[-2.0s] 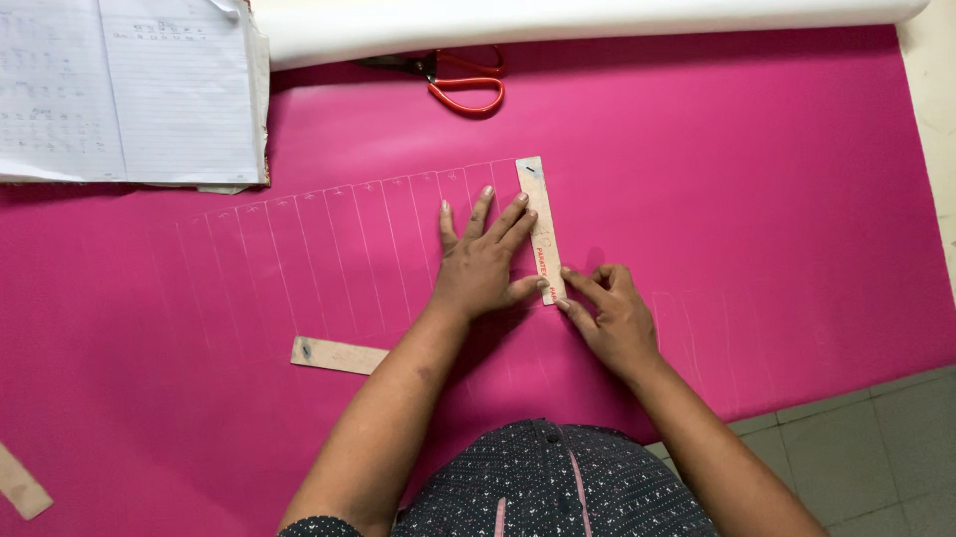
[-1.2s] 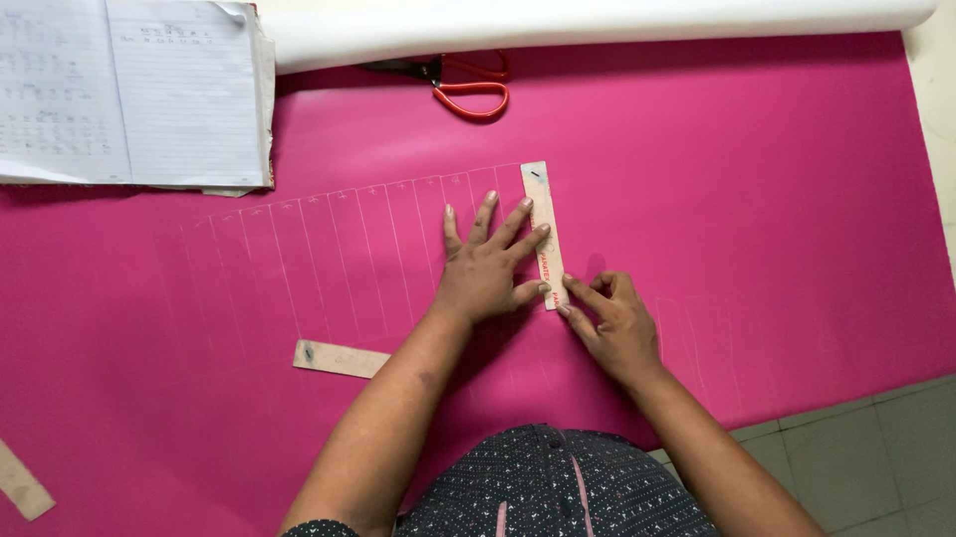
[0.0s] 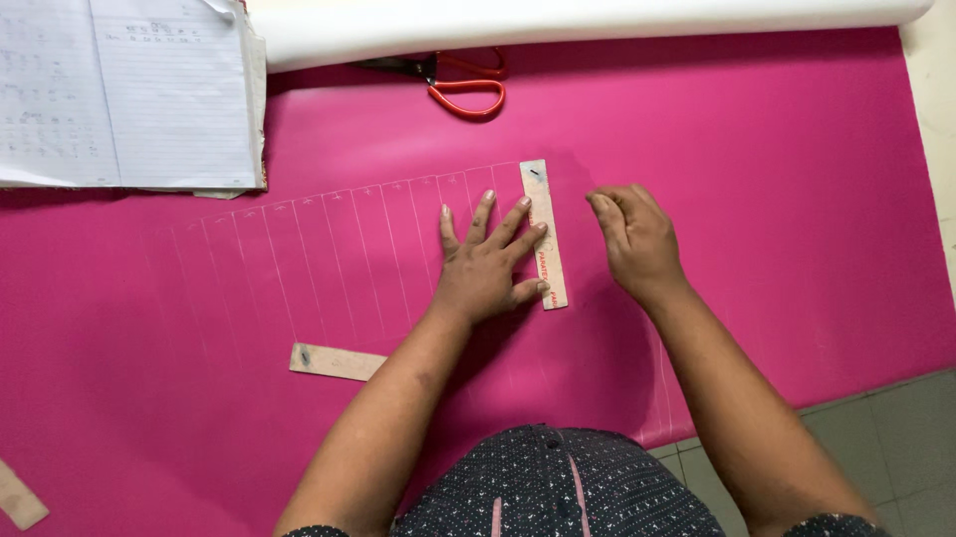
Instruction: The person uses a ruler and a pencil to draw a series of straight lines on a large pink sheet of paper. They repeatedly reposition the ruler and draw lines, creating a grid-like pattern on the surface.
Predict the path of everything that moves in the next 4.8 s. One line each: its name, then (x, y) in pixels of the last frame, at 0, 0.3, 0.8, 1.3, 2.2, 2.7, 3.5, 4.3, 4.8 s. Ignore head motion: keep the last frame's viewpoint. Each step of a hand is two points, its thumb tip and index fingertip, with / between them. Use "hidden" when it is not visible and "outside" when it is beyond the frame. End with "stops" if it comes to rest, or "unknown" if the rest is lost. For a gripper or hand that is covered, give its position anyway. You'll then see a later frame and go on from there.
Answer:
cardboard ruler strip with red lettering: (544, 234) (545, 234) (545, 234) (546, 234) (544, 231) (572, 229) stops
thin pencil-like marking tool: (589, 200) (546, 168) (556, 152) (569, 234) (588, 304) hidden hidden (620, 243) (573, 157)
left hand: (545, 291)/(542, 225) (545, 291)/(542, 227) (547, 291)/(544, 227) (548, 289)/(544, 225) (544, 286)/(542, 222) (569, 280)/(563, 212) (568, 283)/(568, 222) stops
right hand: (603, 200)/(595, 201) (557, 157)/(549, 157) (560, 140)/(563, 142) (576, 235)/(579, 230) (597, 295)/(589, 301) (589, 300)/(590, 269) (587, 302)/(586, 270) (633, 221)/(621, 222) (589, 146)/(579, 150)

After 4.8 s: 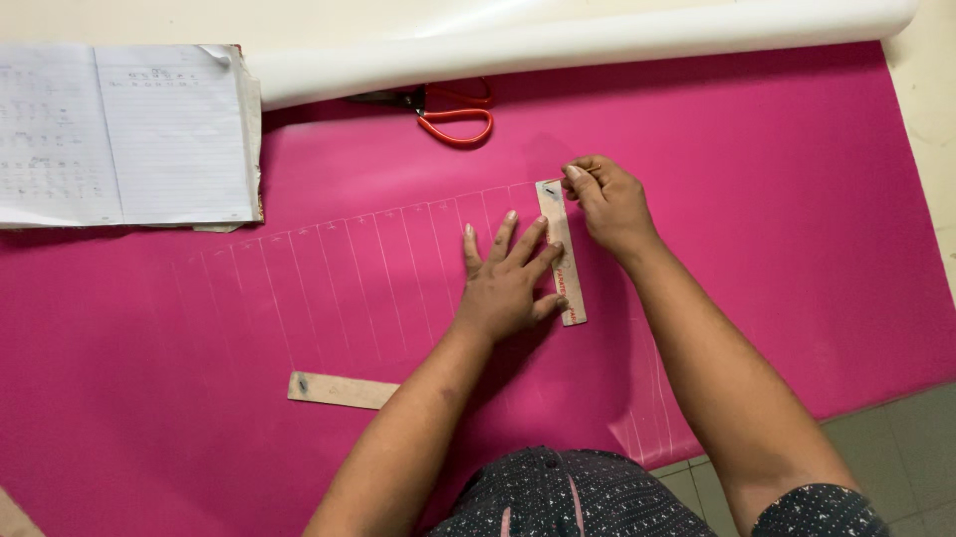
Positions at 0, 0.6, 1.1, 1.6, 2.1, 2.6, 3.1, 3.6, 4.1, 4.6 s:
thin pencil-like marking tool: (560, 179) (571, 174) (593, 306) (582, 312) (613, 287) hidden hidden hidden hidden (596, 191)
left hand: (562, 305)/(559, 245) (563, 304)/(559, 244) (561, 300)/(556, 241) (556, 293)/(551, 236) (559, 290)/(546, 224) (573, 288)/(559, 224) (572, 290)/(563, 226) (572, 285)/(568, 225) (573, 288)/(566, 228) (580, 294)/(564, 231)
right hand: (575, 169)/(565, 172) (575, 164)/(578, 165) (603, 310)/(604, 305) (588, 320)/(588, 313) (619, 296)/(615, 288) (597, 305)/(593, 272) (594, 311)/(593, 274) (595, 311)/(594, 274) (599, 308)/(596, 274) (614, 187)/(603, 187)

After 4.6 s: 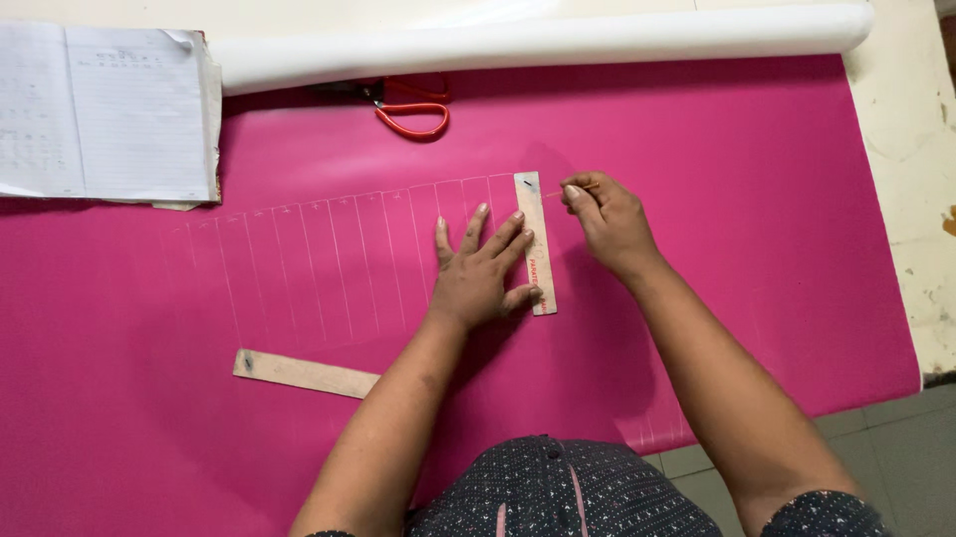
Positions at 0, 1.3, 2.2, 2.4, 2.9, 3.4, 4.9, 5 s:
cardboard ruler strip with red lettering: (535, 243) (538, 243) (536, 241) (537, 242) (536, 243) (592, 249) (558, 240) (559, 240)
thin pencil-like marking tool: (557, 192) (560, 265) (561, 312) (562, 313) hidden hidden (587, 282) (587, 283)
left hand: (540, 294)/(528, 231) (541, 295)/(531, 232) (541, 293)/(528, 229) (542, 294)/(530, 229) (519, 275)/(503, 214) (524, 273)/(504, 224) (552, 284)/(546, 219) (551, 284)/(546, 219)
right hand: (574, 189)/(565, 189) (568, 268)/(569, 264) (568, 319)/(571, 314) (572, 317)/(574, 312) (552, 272)/(534, 253) (610, 276)/(646, 247) (571, 314)/(573, 260) (572, 313)/(572, 260)

